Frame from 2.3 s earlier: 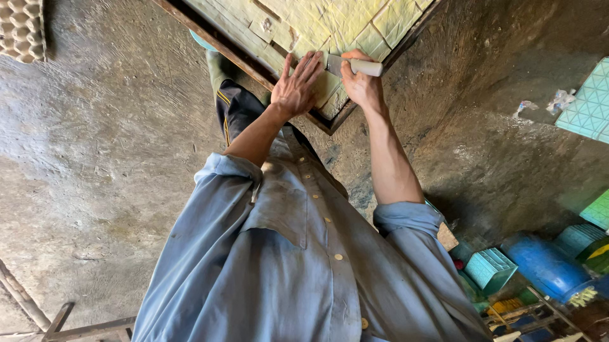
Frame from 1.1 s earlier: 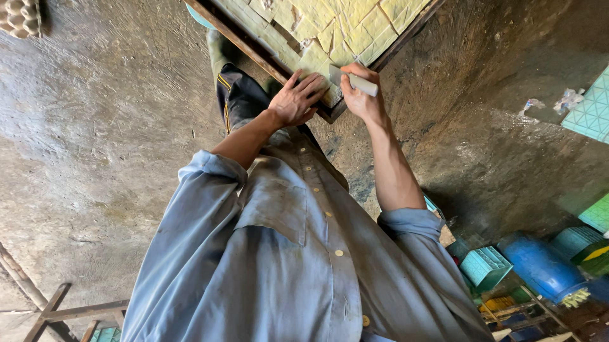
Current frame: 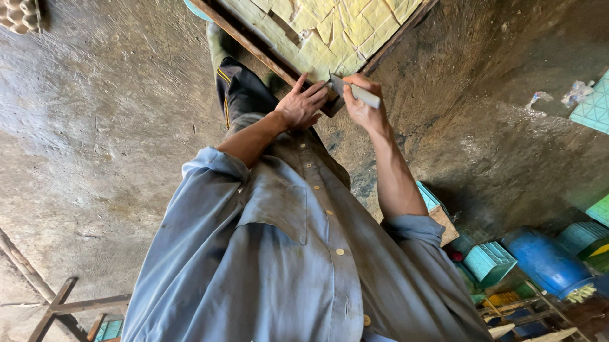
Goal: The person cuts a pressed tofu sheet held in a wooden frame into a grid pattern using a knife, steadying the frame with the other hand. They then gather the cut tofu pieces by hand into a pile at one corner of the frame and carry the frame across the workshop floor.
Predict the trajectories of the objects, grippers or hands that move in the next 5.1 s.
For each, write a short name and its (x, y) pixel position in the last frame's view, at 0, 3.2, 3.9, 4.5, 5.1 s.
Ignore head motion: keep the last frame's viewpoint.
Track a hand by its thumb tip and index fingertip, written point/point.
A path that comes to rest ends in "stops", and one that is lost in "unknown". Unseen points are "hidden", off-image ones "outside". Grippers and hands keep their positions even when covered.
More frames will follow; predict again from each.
knife with pale handle: (353, 91) outside outside outside outside
left hand: (321, 119)/(328, 97) outside outside outside unknown
right hand: (347, 84)/(346, 81) outside outside outside outside

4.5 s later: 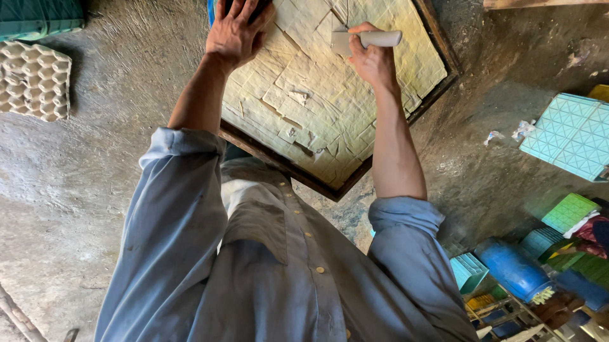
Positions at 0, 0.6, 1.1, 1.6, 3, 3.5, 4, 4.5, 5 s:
knife with pale handle: (364, 40) (359, 72) (353, 98) (353, 114) (351, 151) (354, 144) (353, 179) (347, 164) (344, 174)
right hand: (351, 35)/(351, 33) (346, 70)/(348, 65) (348, 92)/(348, 89) (348, 109)/(348, 107) (345, 147)/(345, 143) (347, 142)/(346, 138) (348, 173)/(348, 169) (341, 160)/(341, 156) (339, 170)/(338, 167)

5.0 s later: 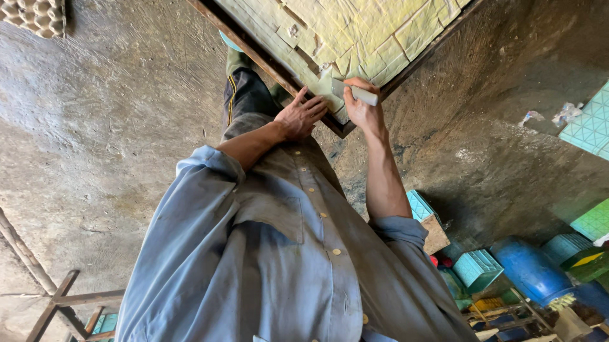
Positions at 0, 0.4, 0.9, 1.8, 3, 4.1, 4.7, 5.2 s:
knife with pale handle: (353, 92) (352, 107) (363, 125) (378, 99) hidden outside outside outside
left hand: (314, 130)/(327, 109) (316, 129)/(329, 107) (333, 135)/(347, 115) (469, 225)/(491, 222) outside outside outside outside
right hand: (347, 87)/(347, 84) (347, 101)/(346, 99) (357, 123)/(357, 119) (374, 89)/(372, 85) outside outside outside outside

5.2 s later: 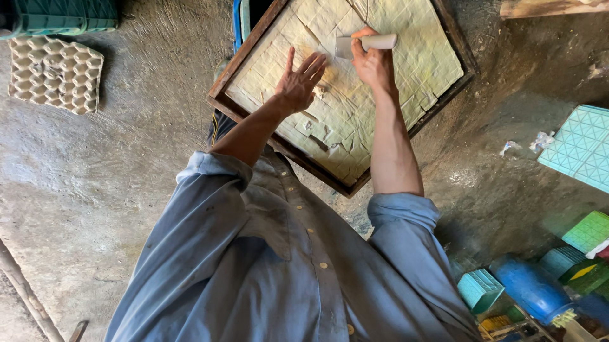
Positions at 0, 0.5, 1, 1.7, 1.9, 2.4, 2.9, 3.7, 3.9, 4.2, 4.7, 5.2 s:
knife with pale handle: (364, 44) (360, 73) (358, 96) (356, 115) (356, 118) (355, 137) (353, 149) (367, 160) (373, 173) (372, 184) (354, 173) (353, 163)
left hand: (317, 96)/(327, 64) (313, 108)/(325, 85) (314, 107)/(326, 85) (314, 149)/(329, 129) (313, 149)/(329, 128) (315, 158)/(330, 140) (318, 165)/(330, 148) (319, 168)/(328, 149) (319, 183)/(327, 162) (314, 186)/(325, 166) stops
right hand: (352, 41)/(355, 38) (350, 67)/(352, 64) (350, 92)/(352, 89) (350, 110)/(351, 108) (349, 114)/(350, 111) (350, 131)/(350, 129) (348, 143)/(348, 141) (360, 156)/(359, 151) (367, 168)/(366, 163) (365, 178)/(365, 173) (349, 170)/(349, 166) (346, 161)/(347, 158)

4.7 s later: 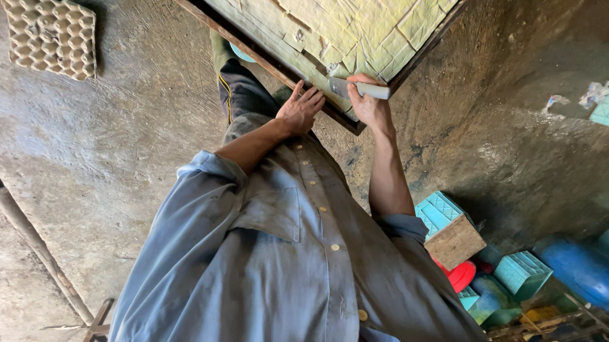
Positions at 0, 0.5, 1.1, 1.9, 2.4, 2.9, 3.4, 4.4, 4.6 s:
knife with pale handle: (358, 89) (356, 78) (349, 77) (363, 82) outside outside outside outside outside
left hand: (314, 122)/(325, 98) (313, 120)/(325, 97) (315, 122)/(327, 100) (304, 107)/(320, 87) (237, 33)/outside (236, 36)/outside (238, 37)/outside (240, 38)/outside (240, 35)/outside
right hand: (351, 85)/(351, 82) (347, 75)/(349, 73) (342, 75)/(344, 74) (356, 77)/(355, 76) outside outside outside outside outside

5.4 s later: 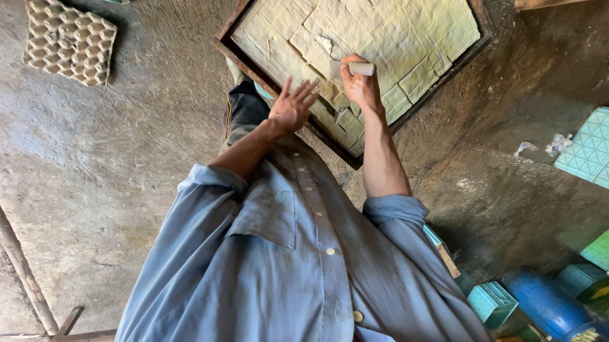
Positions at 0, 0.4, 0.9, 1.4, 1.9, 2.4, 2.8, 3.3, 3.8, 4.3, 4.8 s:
knife with pale handle: (351, 68) (352, 73) (359, 79) (355, 93) (350, 96) (359, 123) (352, 120) (348, 112) (349, 124) (383, 49) outside
left hand: (309, 112)/(318, 90) (316, 127)/(323, 103) (316, 126)/(323, 103) (316, 126)/(321, 103) (316, 124)/(323, 104) (314, 130)/(320, 112) (312, 142)/(319, 124) (314, 140)/(322, 121) (313, 138)/(321, 120) (292, 110)/(296, 82) (266, 88)/(268, 41)
right hand: (343, 64)/(346, 62) (343, 67)/(345, 66) (350, 75)/(350, 70) (347, 88)/(347, 83) (343, 93)/(343, 91) (350, 117)/(350, 113) (344, 117)/(344, 114) (340, 110)/(340, 109) (341, 125)/(340, 122) (373, 40)/(371, 37) outside

